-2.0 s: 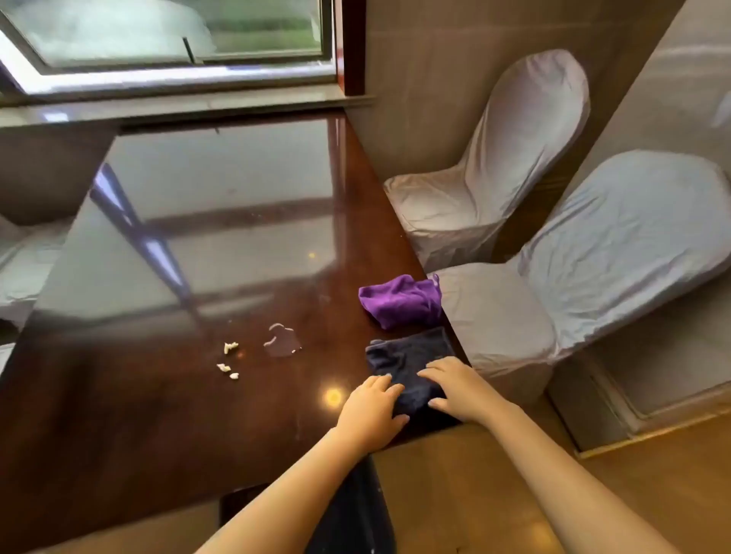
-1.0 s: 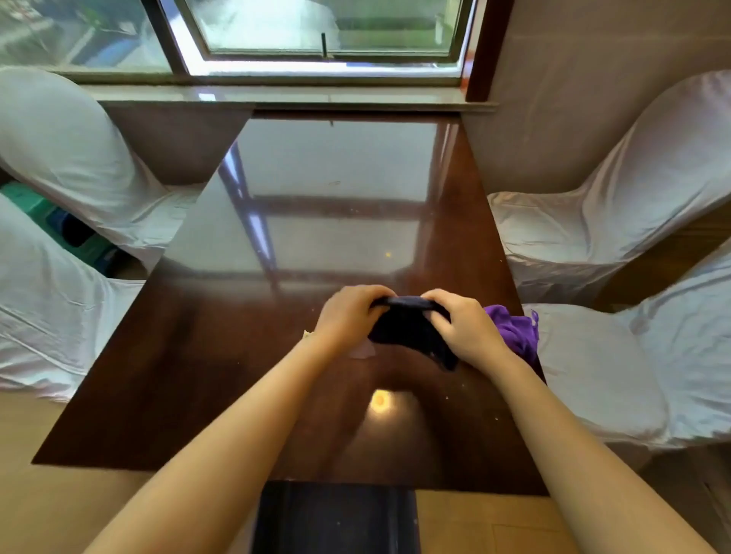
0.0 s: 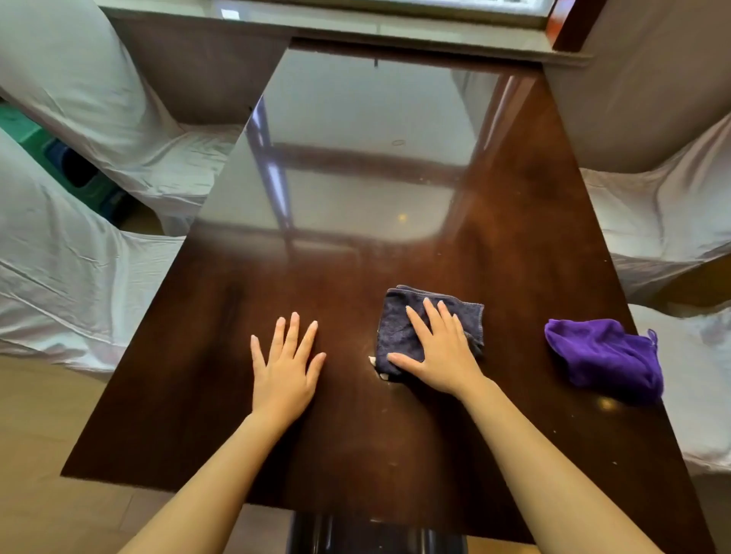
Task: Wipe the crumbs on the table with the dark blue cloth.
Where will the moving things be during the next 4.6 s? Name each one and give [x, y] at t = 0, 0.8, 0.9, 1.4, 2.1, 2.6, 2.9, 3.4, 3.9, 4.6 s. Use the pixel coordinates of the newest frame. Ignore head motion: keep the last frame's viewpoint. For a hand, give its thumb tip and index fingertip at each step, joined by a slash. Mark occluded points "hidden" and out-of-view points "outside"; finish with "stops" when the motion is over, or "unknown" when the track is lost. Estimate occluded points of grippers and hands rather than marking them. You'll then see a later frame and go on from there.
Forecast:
dark blue cloth: [428, 331] [419, 399] [431, 379] [390, 366] [385, 526] outside outside outside [438, 423] [402, 491]
white crumbs: [377, 368] [379, 418] [380, 420] [379, 410] [378, 478] [377, 512] stops
left hand: [320, 352]/[310, 319] [319, 357]/[308, 324] [322, 367]/[309, 333] [309, 392]/[293, 358] [319, 412]/[301, 375] stops
right hand: [392, 353]/[409, 304] [426, 405]/[410, 400] [446, 384]/[432, 380] [376, 384]/[364, 366] outside/[363, 551] outside outside [439, 549]/outside [429, 448]/[414, 425] outside/[362, 505]

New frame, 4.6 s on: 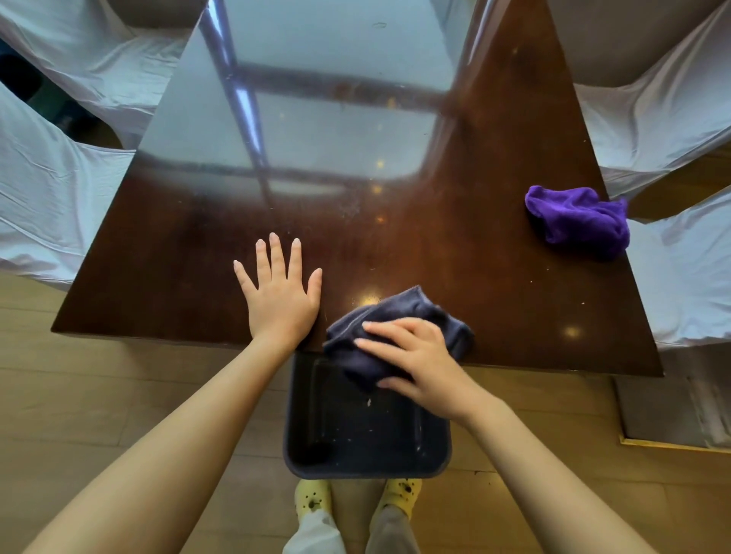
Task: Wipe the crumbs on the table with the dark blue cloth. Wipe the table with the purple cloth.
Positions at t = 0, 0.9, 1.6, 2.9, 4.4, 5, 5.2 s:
dark blue cloth: [395, 336] [416, 342] [525, 295] [613, 311] stops
purple cloth: [578, 219] [578, 219] [578, 219] [580, 215] [529, 128] [478, 166] [468, 202]
left hand: [316, 272]/[292, 241] [315, 272]/[292, 240] [324, 269]/[298, 234] [576, 238]/[558, 206] [506, 81]/[508, 73] [441, 167]/[449, 165] [423, 216]/[435, 213]
right hand: [377, 379]/[358, 338] [431, 351]/[417, 318] [511, 318]/[519, 275] [620, 242]/[634, 210] [586, 87]/[577, 76] [525, 194]/[514, 180] [491, 242]/[492, 234]

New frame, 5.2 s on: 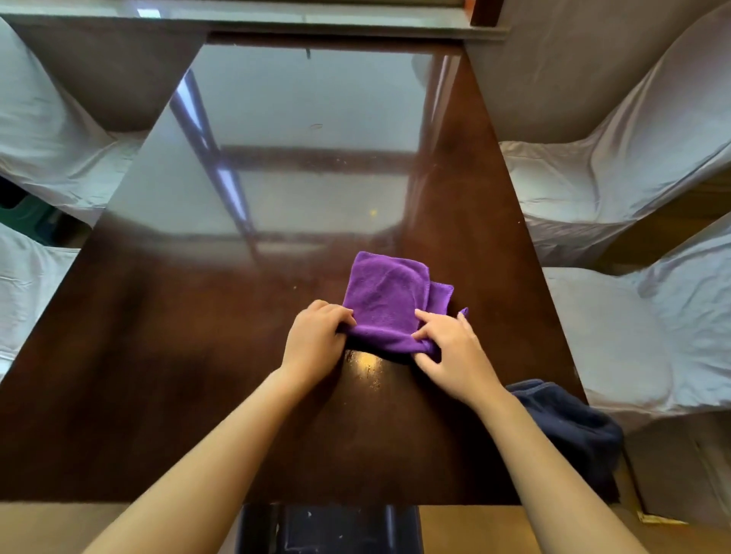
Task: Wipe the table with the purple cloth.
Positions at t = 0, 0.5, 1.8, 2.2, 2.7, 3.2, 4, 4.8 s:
purple cloth: [393, 305] [386, 308] [318, 247] [289, 337] [350, 333] [420, 329] [307, 410] [221, 410]
left hand: [340, 330]/[353, 324] [240, 357]/[222, 322] [242, 360]/[221, 324] [228, 359]/[215, 324] [233, 358]/[221, 323] [227, 383]/[212, 348] [205, 390]/[189, 351] [181, 394]/[171, 356]
right hand: [411, 353]/[413, 344] [351, 326]/[372, 280] [290, 257]/[301, 231] [283, 369]/[270, 331] [340, 353]/[330, 318] [397, 332]/[400, 300] [288, 422]/[299, 377] [218, 432]/[210, 388]

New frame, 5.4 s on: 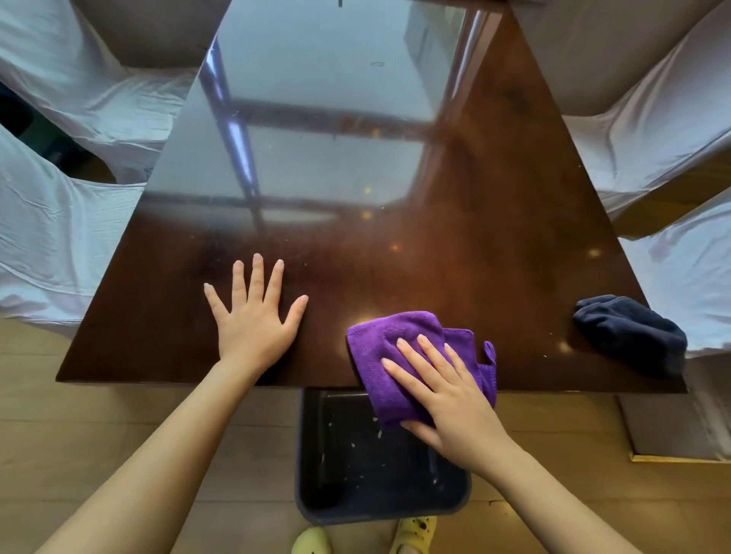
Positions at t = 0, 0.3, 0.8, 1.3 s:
purple cloth: [418, 364] [437, 365] [509, 404] [641, 240]
left hand: [301, 297]/[276, 261] [439, 431]/[433, 352] [482, 403]/[491, 368] [621, 236]/[628, 205]
right hand: [395, 419]/[385, 356] [437, 402]/[424, 350] [519, 395]/[498, 362] [663, 233]/[645, 211]

